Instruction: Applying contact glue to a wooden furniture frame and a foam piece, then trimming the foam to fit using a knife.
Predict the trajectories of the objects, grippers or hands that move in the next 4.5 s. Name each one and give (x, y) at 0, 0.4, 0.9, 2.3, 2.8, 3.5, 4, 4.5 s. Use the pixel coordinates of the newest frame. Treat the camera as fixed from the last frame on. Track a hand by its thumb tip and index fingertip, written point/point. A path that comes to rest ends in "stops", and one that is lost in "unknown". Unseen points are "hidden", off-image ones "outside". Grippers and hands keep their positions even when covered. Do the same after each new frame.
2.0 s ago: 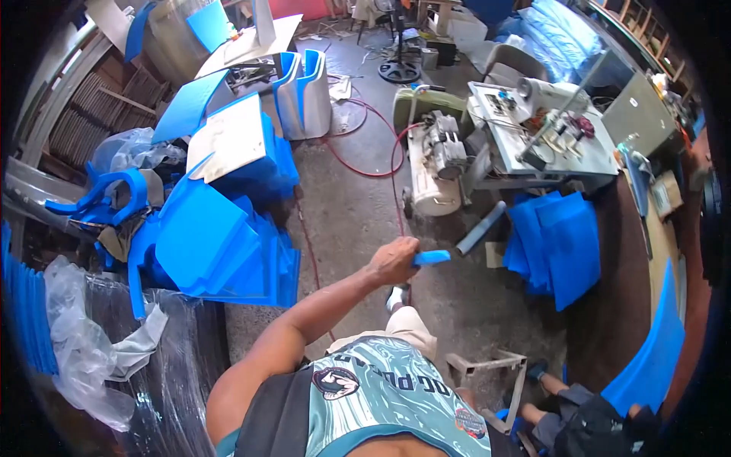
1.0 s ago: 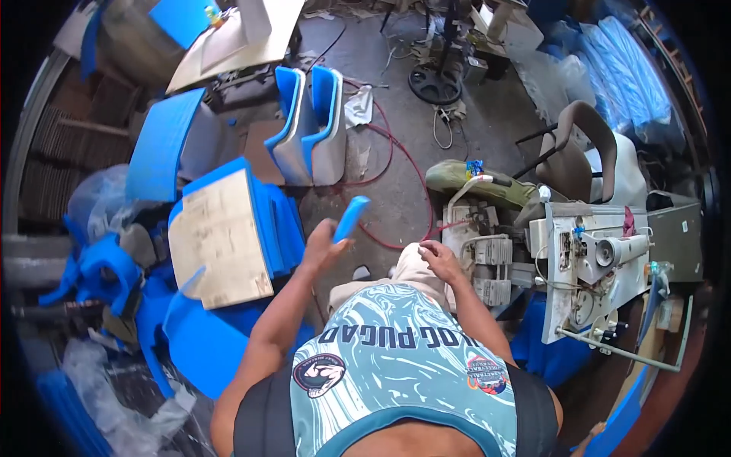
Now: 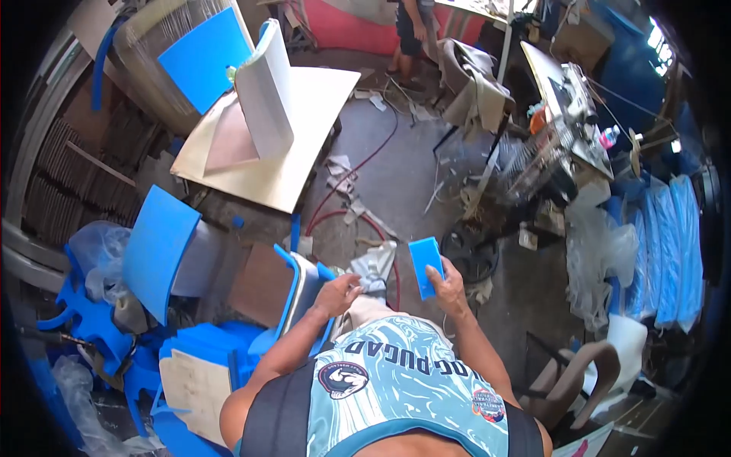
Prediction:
small blue foam piece: (427, 266) (455, 142) (376, 57) (364, 20) (351, 14) (329, 29) (308, 18) (276, 35)
plastic glue bottle with green label: (232, 75) (232, 75) (232, 75) (232, 75) (232, 75) (232, 75) (232, 82) (244, 33)
left hand: (361, 290)/(358, 279) (399, 181)/(395, 178) (326, 209)/(325, 218) (359, 84)/(358, 90) (310, 77)/(303, 88) (257, 85)/(255, 102) (237, 99)/(236, 109) (254, 55)/(251, 62)
right hand: (428, 267)/(429, 257) (462, 140)/(457, 152) (377, 55)/(377, 53) (364, 14)/(362, 24) (351, 7)/(348, 16) (325, 28)/(328, 32) (303, 18)/(307, 20) (273, 34)/(274, 39)

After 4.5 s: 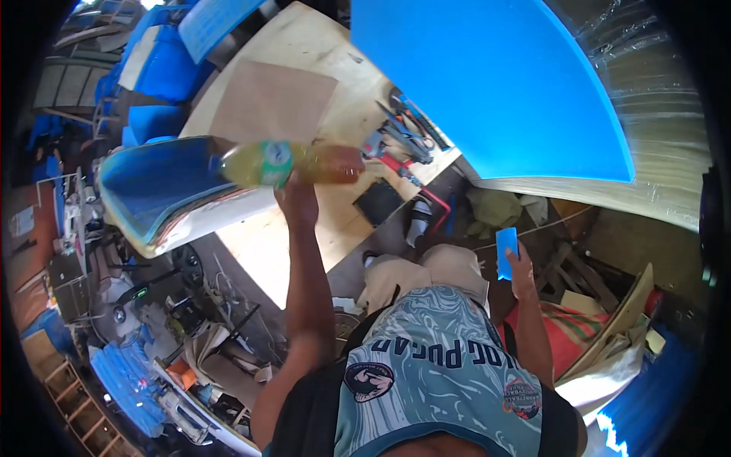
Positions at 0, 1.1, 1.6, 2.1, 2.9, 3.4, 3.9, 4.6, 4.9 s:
small blue foam piece: (507, 252) (323, 242) (309, 238) (305, 239) (300, 236) (301, 238) (305, 212) (303, 168) (298, 172)
plastic glue bottle with green label: (290, 163) (239, 286) (236, 277) (235, 274) (232, 271) (240, 277) (243, 302) (285, 365) (290, 363)
left hand: (296, 167)/(293, 156) (247, 309)/(226, 281) (252, 304)/(226, 280) (249, 299)/(230, 276) (244, 290)/(230, 273) (255, 291)/(240, 278) (253, 309)/(243, 303) (300, 367)/(288, 368) (305, 363)/(296, 364)
right hand: (507, 250)/(508, 242) (315, 233)/(307, 231) (302, 225)/(293, 227) (299, 223)/(291, 229) (291, 223)/(283, 228) (292, 231)/(282, 232) (294, 200)/(285, 207) (290, 165)/(297, 167) (292, 167)/(298, 169)

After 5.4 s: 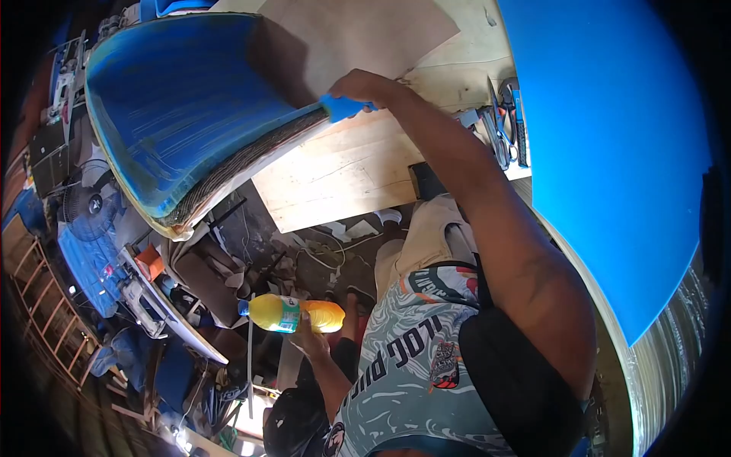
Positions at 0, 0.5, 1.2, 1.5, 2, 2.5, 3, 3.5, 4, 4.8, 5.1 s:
small blue foam piece: (345, 107) (345, 100) (299, 127) (338, 188) (325, 203) (320, 205) (337, 170) (323, 97) (276, 93) (171, 188) (227, 137)
plastic glue bottle with green label: (294, 315) (292, 308) (260, 261) (255, 254) (240, 246) (241, 248) (244, 240) (281, 274) (275, 275) (272, 269) (261, 275)
left hand: (305, 313)/(291, 306) (303, 308)/(292, 299) (280, 268)/(253, 252) (265, 271)/(243, 250) (244, 258)/(232, 240) (245, 260)/(233, 245) (253, 252)/(233, 240) (292, 279)/(276, 272) (290, 281)/(273, 275) (286, 278)/(264, 264) (269, 284)/(250, 267)
right hand: (336, 95)/(339, 101) (335, 95)/(341, 100) (291, 118)/(288, 106) (328, 173)/(321, 168) (316, 190)/(309, 186) (311, 193)/(300, 187) (333, 158)/(320, 153) (305, 84)/(311, 84) (243, 94)/(270, 95) (227, 197)/(187, 201) (267, 155)/(235, 151)

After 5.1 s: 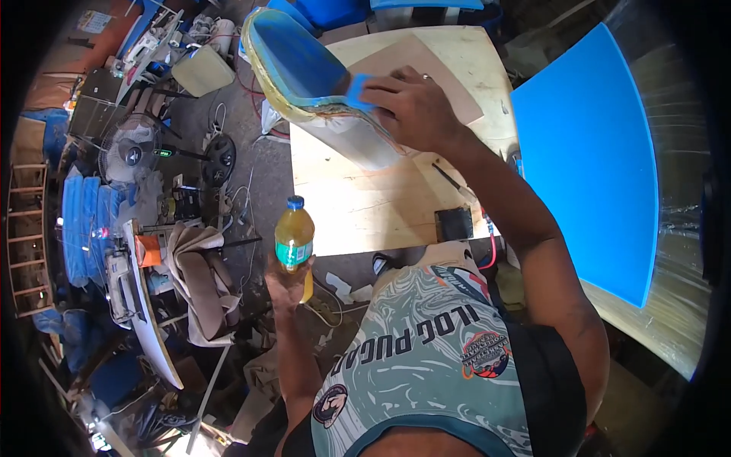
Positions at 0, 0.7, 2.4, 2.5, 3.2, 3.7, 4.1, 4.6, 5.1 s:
small blue foam piece: (362, 93) (368, 217) (398, 121) (398, 118) (310, 69) (346, 104) (399, 127) (401, 151) (376, 156)
plastic glue bottle with green label: (295, 251) (283, 224) (295, 272) (297, 273) (301, 267) (299, 273) (288, 275) (270, 290) (283, 296)
left hand: (301, 261)/(285, 243) (284, 242)/(283, 211) (307, 280)/(285, 268) (309, 283)/(286, 271) (312, 277)/(290, 266) (312, 282)/(293, 273) (299, 280)/(284, 273) (281, 286)/(261, 280) (294, 292)/(269, 285)
right hand: (378, 115)/(362, 103) (368, 203)/(360, 204) (395, 105)/(394, 110) (393, 103)/(392, 108) (319, 71)/(305, 59) (361, 115)/(339, 108) (412, 142)/(400, 127) (402, 149)/(401, 146) (379, 163)/(376, 154)

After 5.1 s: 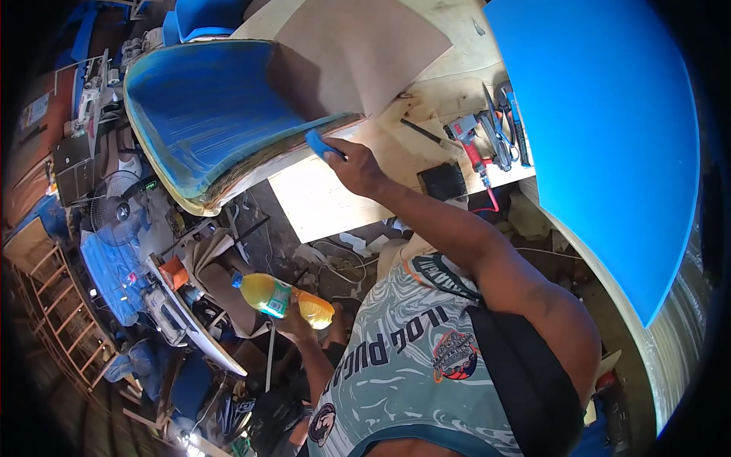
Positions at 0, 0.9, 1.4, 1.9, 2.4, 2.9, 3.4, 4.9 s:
small blue foam piece: (322, 145) (357, 208) (351, 116) (303, 137) (354, 140) (318, 218) (322, 185) (193, 116)
plastic glue bottle with green label: (284, 302) (315, 261) (299, 271) (309, 279) (312, 285) (304, 320) (242, 304) (127, 110)
left hand: (292, 297)/(270, 294) (325, 269)/(303, 259) (311, 275)/(289, 272) (323, 282)/(299, 279) (325, 288)/(309, 288) (307, 319)/(296, 314) (250, 306)/(239, 299) (129, 118)/(128, 104)
right hand: (326, 155)/(324, 141) (353, 203)/(342, 197) (354, 124)/(350, 107) (324, 150)/(311, 134) (354, 128)/(346, 128) (312, 210)/(314, 211) (319, 179)/(319, 176) (194, 110)/(196, 104)

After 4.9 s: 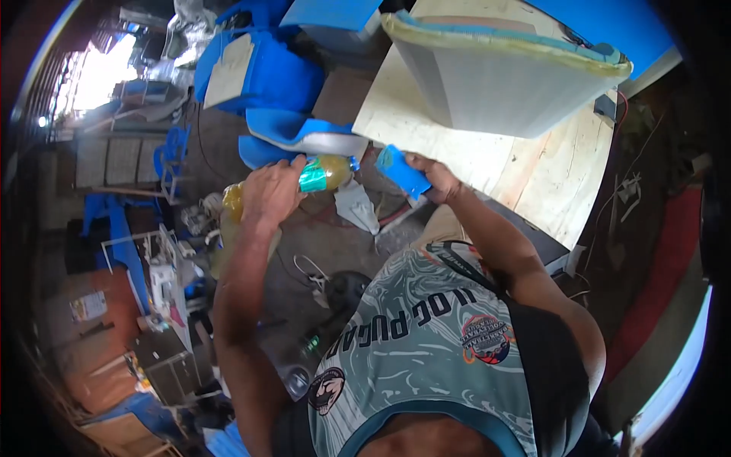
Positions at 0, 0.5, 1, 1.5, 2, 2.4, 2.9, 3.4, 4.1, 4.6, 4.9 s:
small blue foam piece: (402, 171) (380, 125) (363, 93) (336, 86) (324, 86) (336, 86) (413, 30) (480, 91) (472, 68) (463, 74) (469, 91)
plastic glue bottle with green label: (295, 179) (285, 83) (302, 46) (284, 41) (272, 47) (289, 62) (286, 89) (259, 116) (272, 101) (279, 94) (283, 99)
left hand: (301, 193)/(298, 166) (281, 94)/(289, 72) (297, 52)/(312, 38) (280, 48)/(292, 37) (269, 53)/(278, 42) (286, 67)/(294, 56) (287, 96)/(280, 87) (261, 121)/(257, 110) (273, 107)/(270, 95) (276, 102)/(274, 88) (280, 107)/(278, 92)
right hand: (408, 156)/(396, 159) (388, 113)/(378, 112) (371, 82)/(367, 80) (346, 77)/(343, 77) (331, 77)/(328, 74) (339, 78)/(337, 75) (405, 27)/(409, 34) (472, 82)/(479, 89) (464, 66)/(473, 73) (465, 69)/(468, 74) (466, 84)/(472, 88)

